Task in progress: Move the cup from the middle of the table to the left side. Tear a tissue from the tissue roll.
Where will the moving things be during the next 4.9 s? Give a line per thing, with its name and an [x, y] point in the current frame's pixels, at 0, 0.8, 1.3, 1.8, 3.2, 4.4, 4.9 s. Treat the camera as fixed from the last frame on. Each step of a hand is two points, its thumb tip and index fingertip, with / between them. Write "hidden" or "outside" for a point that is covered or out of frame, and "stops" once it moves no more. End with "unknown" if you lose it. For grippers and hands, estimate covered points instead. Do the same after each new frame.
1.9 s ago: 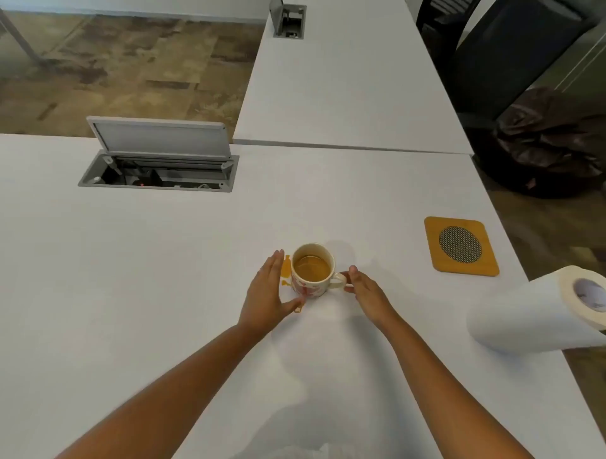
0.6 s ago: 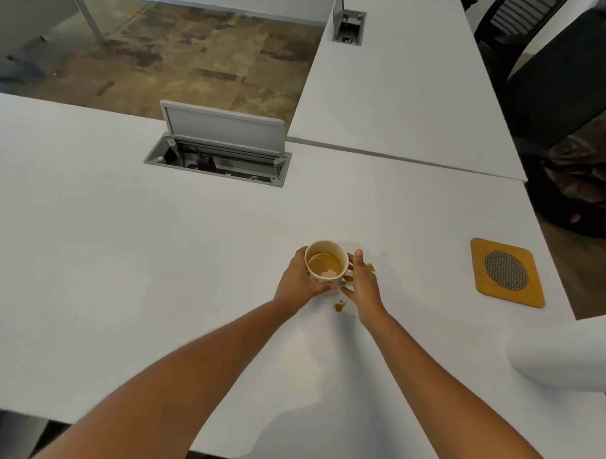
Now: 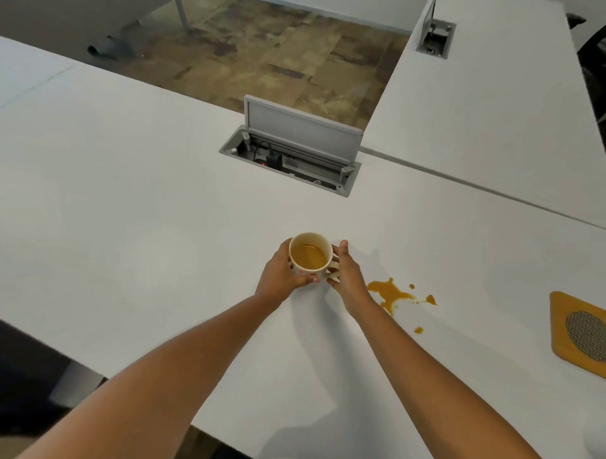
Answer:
white tissue roll: [597, 435] [597, 435] [597, 435] [597, 435] outside [566, 345] [568, 344]
left hand: [324, 276]/[304, 240] [314, 263]/[286, 226] [367, 277]/[374, 275] [488, 361]/[502, 373] outside [603, 370]/outside [592, 354]/outside
right hand: [341, 240]/[323, 244] [344, 239]/[340, 243] [436, 334]/[425, 326] [600, 418]/[587, 405] outside outside outside

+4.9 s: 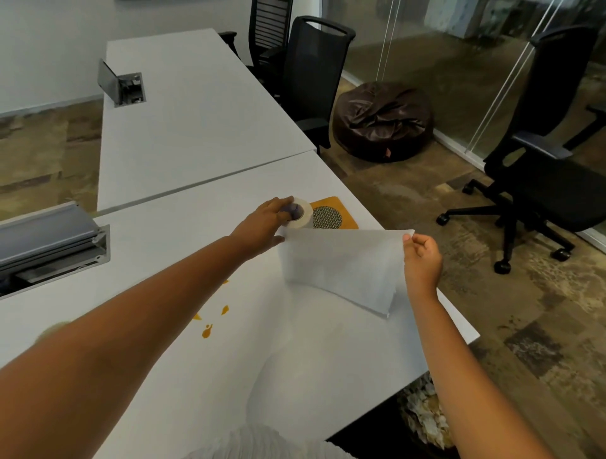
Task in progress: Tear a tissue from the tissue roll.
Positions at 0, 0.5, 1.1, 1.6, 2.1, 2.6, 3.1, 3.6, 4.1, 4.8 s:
white tissue sheet: [346, 268] [348, 262] [334, 267] [344, 277] [345, 281] [346, 280] [346, 279] [346, 280] [345, 280] [345, 295]
left hand: [282, 239]/[297, 208] [273, 232]/[284, 211] [296, 234]/[290, 209] [296, 233]/[288, 208] [299, 233]/[291, 211] [301, 232]/[293, 210] [306, 233]/[293, 213] [307, 228]/[296, 212] [307, 228]/[296, 211] [290, 239]/[287, 207]
right hand: [407, 236]/[407, 238] [415, 232]/[425, 229] [314, 242]/[318, 236] [339, 245]/[345, 240] [344, 246]/[351, 241] [345, 243]/[353, 241] [345, 242]/[352, 239] [347, 241]/[352, 238] [346, 245]/[351, 241] [357, 262]/[366, 255]

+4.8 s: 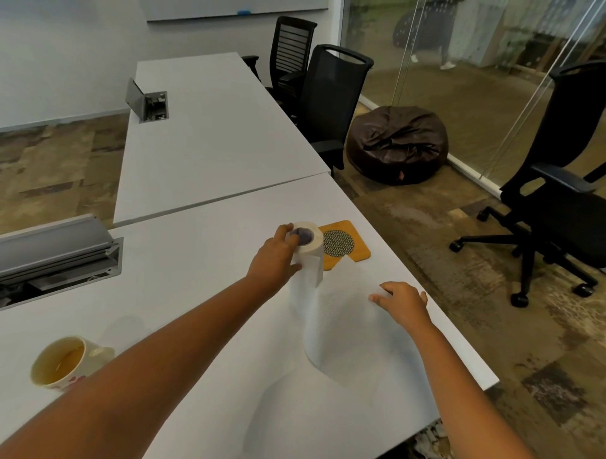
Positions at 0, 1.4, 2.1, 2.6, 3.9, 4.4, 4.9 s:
white tissue roll: [306, 265] [305, 259] [299, 255] [299, 254] [307, 263] [310, 261] [305, 265]
white tissue sheet: [355, 326] [365, 335] [360, 334] [371, 338] [365, 343] [371, 344] [376, 343]
left hand: [301, 266]/[300, 232] [302, 256]/[296, 229] [299, 249]/[284, 231] [298, 245]/[283, 229] [309, 264]/[297, 245] [312, 264]/[301, 243] [297, 261]/[293, 239]
right hand: [369, 292]/[379, 285] [388, 323]/[405, 310] [381, 325]/[403, 309] [404, 336]/[415, 330] [333, 309]/[335, 291] [339, 308]/[337, 299] [353, 308]/[352, 300]

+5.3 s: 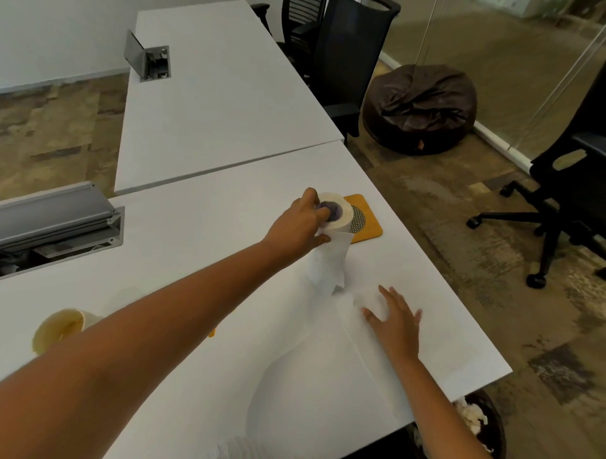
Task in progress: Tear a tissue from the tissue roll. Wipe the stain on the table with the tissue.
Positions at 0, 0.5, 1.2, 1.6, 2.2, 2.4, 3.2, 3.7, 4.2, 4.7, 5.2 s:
white tissue roll: [330, 239] [368, 231] [392, 229] [388, 237] stops
white tissue sheet: [394, 339] [391, 334] [387, 345] [341, 342] [270, 322] [252, 319] [201, 308] [198, 308] [207, 305] [197, 319] [196, 325]
left hand: [326, 240]/[329, 213] [369, 220]/[373, 203] [395, 237]/[402, 199] [375, 221]/[353, 191] [191, 291]/[192, 293] [176, 323]/[180, 325] [164, 351]/[143, 328] [162, 325]/[164, 301] [190, 303]/[180, 279] [164, 318]/[160, 296] [178, 346]/[159, 309]
right hand: [363, 307]/[380, 286] [362, 332]/[383, 307] [353, 337]/[361, 317] [320, 345]/[316, 314] [258, 319]/[257, 295] [242, 310]/[241, 290] [185, 309]/[192, 287] [195, 322]/[210, 286] [210, 296]/[223, 266] [196, 297]/[204, 268] [199, 315]/[206, 279]

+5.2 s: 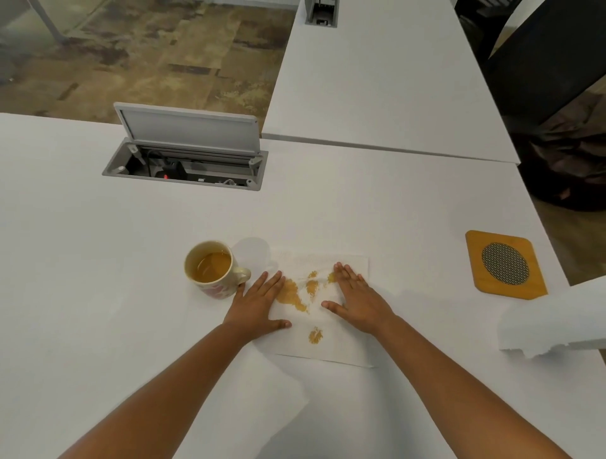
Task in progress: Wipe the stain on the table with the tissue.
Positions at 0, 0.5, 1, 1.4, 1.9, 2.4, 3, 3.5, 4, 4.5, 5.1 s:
white tissue sheet: [314, 307] [317, 315] [312, 319] [319, 312] [328, 268] [331, 259] [366, 265] [289, 311] [360, 317] [280, 302] [329, 316]
left hand: [292, 319]/[282, 273] [292, 322]/[283, 275] [290, 317]/[287, 299] [287, 298]/[286, 301] [279, 264]/[284, 259] [325, 275]/[324, 257] [264, 312]/[263, 285] [264, 315]/[256, 287] [267, 315]/[256, 287] [269, 316]/[254, 285] [271, 319]/[251, 287]
right hand: [323, 300]/[336, 264] [326, 333]/[339, 277] [334, 321]/[332, 302] [354, 308]/[338, 296] [386, 278]/[360, 244] [336, 276]/[337, 252] [383, 278]/[371, 249] [287, 322]/[280, 295] [355, 329]/[355, 304] [284, 306]/[263, 288] [334, 335]/[318, 308]

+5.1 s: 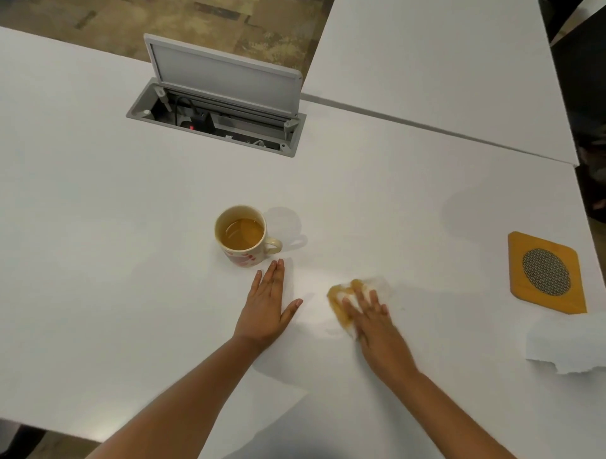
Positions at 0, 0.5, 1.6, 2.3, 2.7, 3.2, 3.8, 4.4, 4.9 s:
white tissue sheet: [355, 301] [329, 283] [408, 294] [360, 254] [322, 310] [332, 252] [370, 284] [409, 286] [335, 319]
left hand: [298, 296]/[279, 260] [295, 293]/[280, 259] [282, 292]/[283, 260] [283, 290]/[285, 261] [284, 289]/[286, 261] [285, 287]/[285, 259] [292, 286]/[289, 264] [290, 330]/[282, 274] [280, 347]/[265, 278]
right hand: [358, 321]/[345, 291] [325, 295]/[320, 268] [412, 311]/[402, 281] [370, 265]/[355, 240] [323, 329]/[302, 314] [339, 261]/[318, 247] [348, 292]/[354, 269] [400, 294]/[397, 280] [329, 323]/[328, 285]

